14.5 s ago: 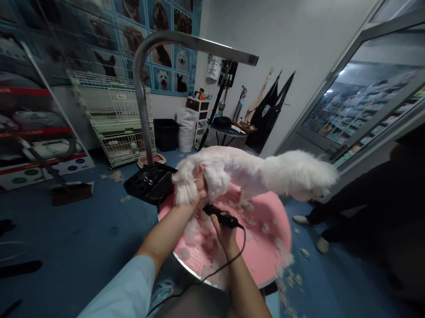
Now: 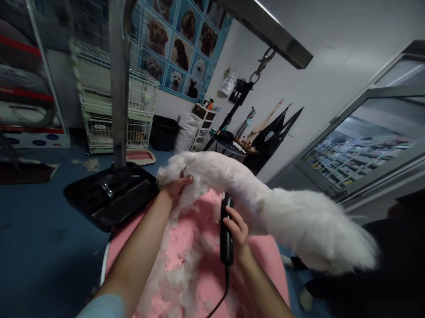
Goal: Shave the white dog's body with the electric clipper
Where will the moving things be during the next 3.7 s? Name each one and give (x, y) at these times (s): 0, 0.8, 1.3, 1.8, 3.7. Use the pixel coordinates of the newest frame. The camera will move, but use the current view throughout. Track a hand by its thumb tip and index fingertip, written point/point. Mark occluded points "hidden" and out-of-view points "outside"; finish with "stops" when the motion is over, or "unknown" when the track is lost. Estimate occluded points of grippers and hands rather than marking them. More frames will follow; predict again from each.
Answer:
black corded electric clipper: (227, 230) (216, 221) (212, 210) (215, 215) (220, 224)
right hand: (220, 217)/(218, 212) (213, 212)/(209, 207) (211, 207)/(204, 202) (217, 216)/(210, 207) (221, 229)/(215, 219)

